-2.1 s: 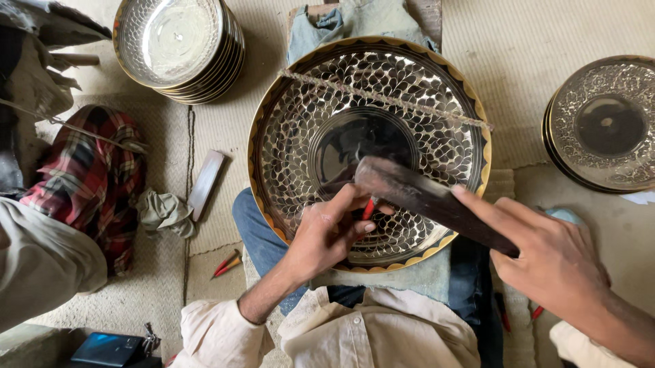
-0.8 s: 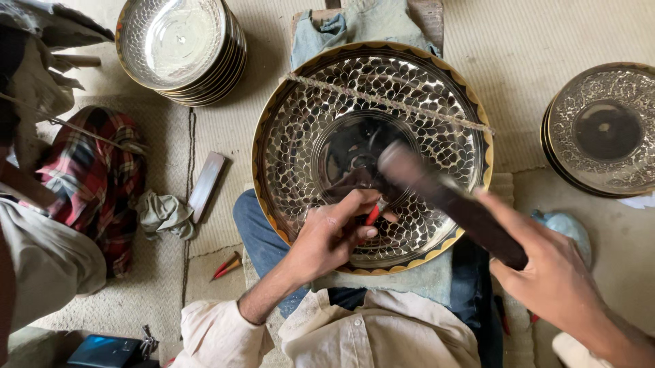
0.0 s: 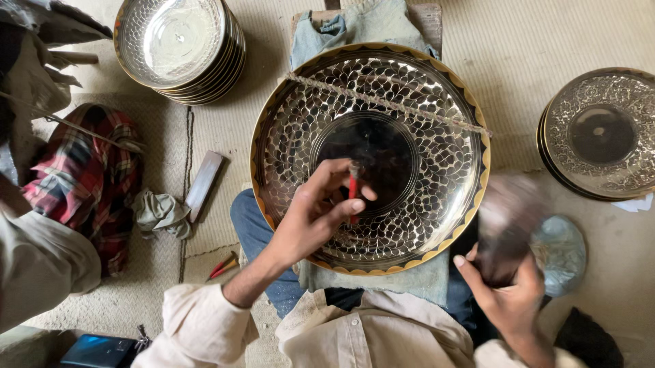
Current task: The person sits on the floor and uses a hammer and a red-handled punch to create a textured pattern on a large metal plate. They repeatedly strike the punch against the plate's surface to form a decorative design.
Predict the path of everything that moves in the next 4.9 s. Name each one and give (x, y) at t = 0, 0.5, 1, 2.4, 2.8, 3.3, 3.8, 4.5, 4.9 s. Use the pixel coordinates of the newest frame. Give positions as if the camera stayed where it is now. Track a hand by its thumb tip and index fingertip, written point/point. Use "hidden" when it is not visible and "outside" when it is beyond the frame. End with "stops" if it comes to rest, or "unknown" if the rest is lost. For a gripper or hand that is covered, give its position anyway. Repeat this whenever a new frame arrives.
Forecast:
dark wooden mallet stick: (506, 233) (571, 253) (464, 206) (484, 179) (482, 184) (438, 207) (497, 189) (557, 153) (453, 176)
red-handled punch: (353, 190) (381, 218) (383, 216) (383, 210) (384, 211) (382, 213) (368, 192) (375, 197) (376, 196)
left hand: (357, 205)/(358, 170) (380, 235)/(395, 206) (383, 231)/(398, 202) (381, 224)/(399, 195) (382, 226)/(397, 196) (379, 224)/(397, 205) (368, 208)/(372, 178) (370, 210)/(382, 180) (365, 207)/(383, 181)
right hand: (463, 261)/(485, 240) (501, 271)/(555, 253) (469, 261)/(487, 207) (468, 248)/(478, 189) (476, 246)/(493, 188) (479, 245)/(492, 186) (478, 236)/(520, 186) (489, 224)/(542, 169) (484, 228)/(486, 166)

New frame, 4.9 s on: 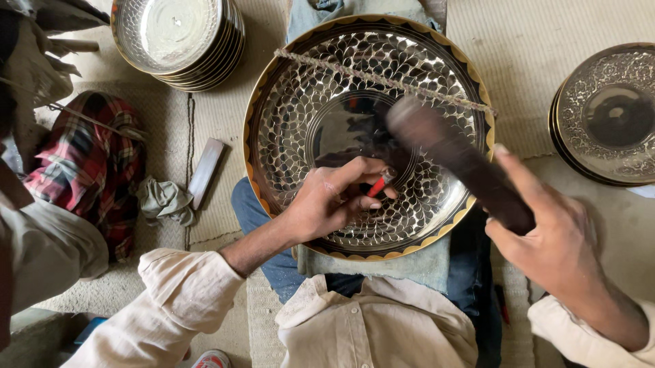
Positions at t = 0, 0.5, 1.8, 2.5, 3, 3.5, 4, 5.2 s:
dark wooden mallet stick: (461, 164) (455, 162) (444, 178) (543, 136) (487, 153) (445, 189) (485, 174) (563, 173)
right hand: (493, 219)/(496, 153) (482, 218)/(493, 145) (489, 217)/(476, 157) (480, 214)/(508, 149) (482, 221)/(508, 148) (487, 228)/(492, 166) (485, 231)/(508, 161) (499, 225)/(555, 174)

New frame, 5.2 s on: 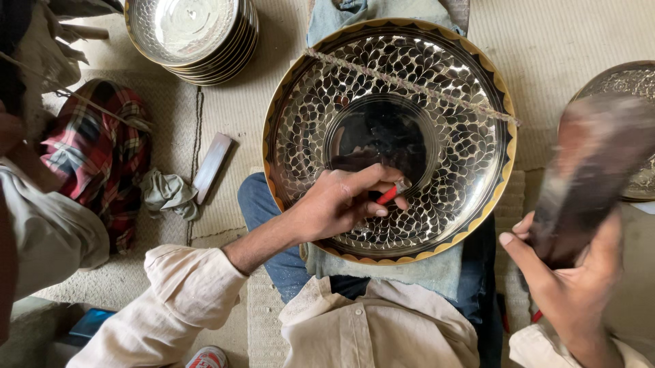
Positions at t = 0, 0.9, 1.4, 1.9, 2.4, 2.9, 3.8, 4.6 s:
dark wooden mallet stick: (579, 186) (462, 198) (491, 187) (505, 178) (501, 209) (549, 234) (602, 331) (523, 233)
red-handled punch: (389, 195) (388, 198) (389, 197) (390, 200) (371, 170) (398, 204) (408, 239) (410, 237)
left hand: (378, 205)/(402, 181) (376, 208)/(405, 183) (381, 205)/(403, 183) (375, 211)/(405, 188) (372, 186)/(378, 155) (396, 224)/(411, 179) (387, 245)/(434, 222) (388, 245)/(438, 221)
right hand: (511, 233)/(571, 186) (500, 242)/(499, 181) (492, 243)/(518, 176) (494, 245)/(510, 179) (492, 254)/(526, 210) (474, 265)/(505, 246) (555, 307)/(564, 317) (484, 287)/(520, 236)

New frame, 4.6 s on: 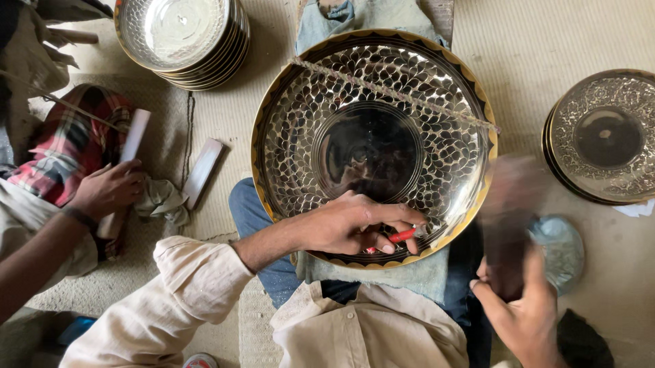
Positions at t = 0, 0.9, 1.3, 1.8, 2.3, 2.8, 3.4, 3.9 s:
dark wooden mallet stick: (509, 230) (514, 232) (488, 234) (565, 229) (480, 222) (459, 218) (493, 213) (456, 218)
red-handled punch: (401, 236) (403, 233) (404, 234) (400, 224) stops
left hand: (380, 244)/(428, 219) (393, 246)/(427, 218) (390, 243)/(429, 221) (391, 237)/(417, 209) (388, 234)/(414, 204) (385, 235)/(418, 204) (398, 239)/(418, 205) (394, 239)/(421, 206)
right hand: (473, 283)/(506, 233) (475, 278)/(506, 232) (474, 278)/(506, 228) (502, 265)/(567, 228) (478, 264)/(510, 211) (479, 263)/(490, 212) (480, 258)/(515, 214) (483, 267)/(495, 213)

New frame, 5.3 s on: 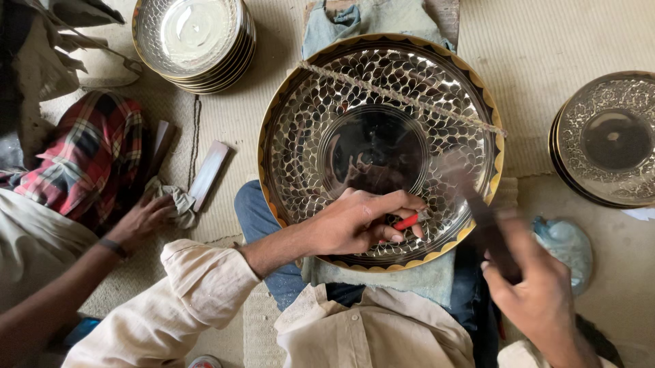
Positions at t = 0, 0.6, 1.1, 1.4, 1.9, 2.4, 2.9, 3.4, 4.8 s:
dark wooden mallet stick: (479, 217) (506, 236) (547, 239) (589, 284) (547, 198) (480, 209) (467, 212) (525, 202) (537, 189)
red-handled punch: (406, 222) (398, 199) (404, 219) (405, 221) (408, 220) (409, 221) (409, 223) (410, 225) (403, 210)
left hand: (400, 236)/(425, 206) (398, 213)/(415, 185) (398, 235)/(425, 203) (399, 234)/(424, 205) (399, 237)/(422, 205) (400, 233)/(426, 207) (401, 236)/(429, 208) (401, 238)/(429, 211) (398, 226)/(421, 194)
right hand: (484, 262)/(513, 218) (470, 269)/(505, 232) (479, 268)/(523, 250) (506, 273)/(586, 254) (489, 259)/(519, 210) (485, 255)/(527, 203) (483, 259)/(500, 220) (486, 255)/(518, 206) (489, 245)/(517, 202)

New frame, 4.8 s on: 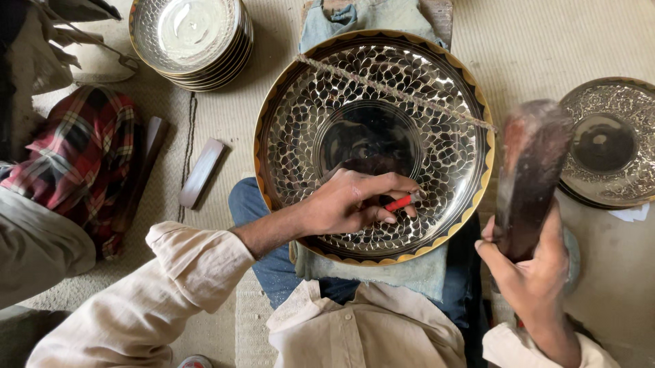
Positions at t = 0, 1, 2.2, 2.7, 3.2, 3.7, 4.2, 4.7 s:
dark wooden mallet stick: (528, 184) (486, 188) (549, 169) (460, 198) (471, 198) (525, 226) (563, 267) (558, 267)
left hand: (394, 219)/(416, 187) (396, 219)/(419, 186) (396, 218)/(420, 186) (394, 219)/(420, 188) (398, 214)/(420, 185) (353, 254)/(361, 233) (146, 152)/(100, 84) (96, 77)/(38, 1)
right hand: (482, 239)/(509, 197) (477, 239)/(505, 182) (483, 232)/(502, 210) (481, 239)/(504, 185) (482, 243)/(498, 194) (469, 249)/(515, 220) (466, 264)/(533, 239) (465, 265)/(530, 240)

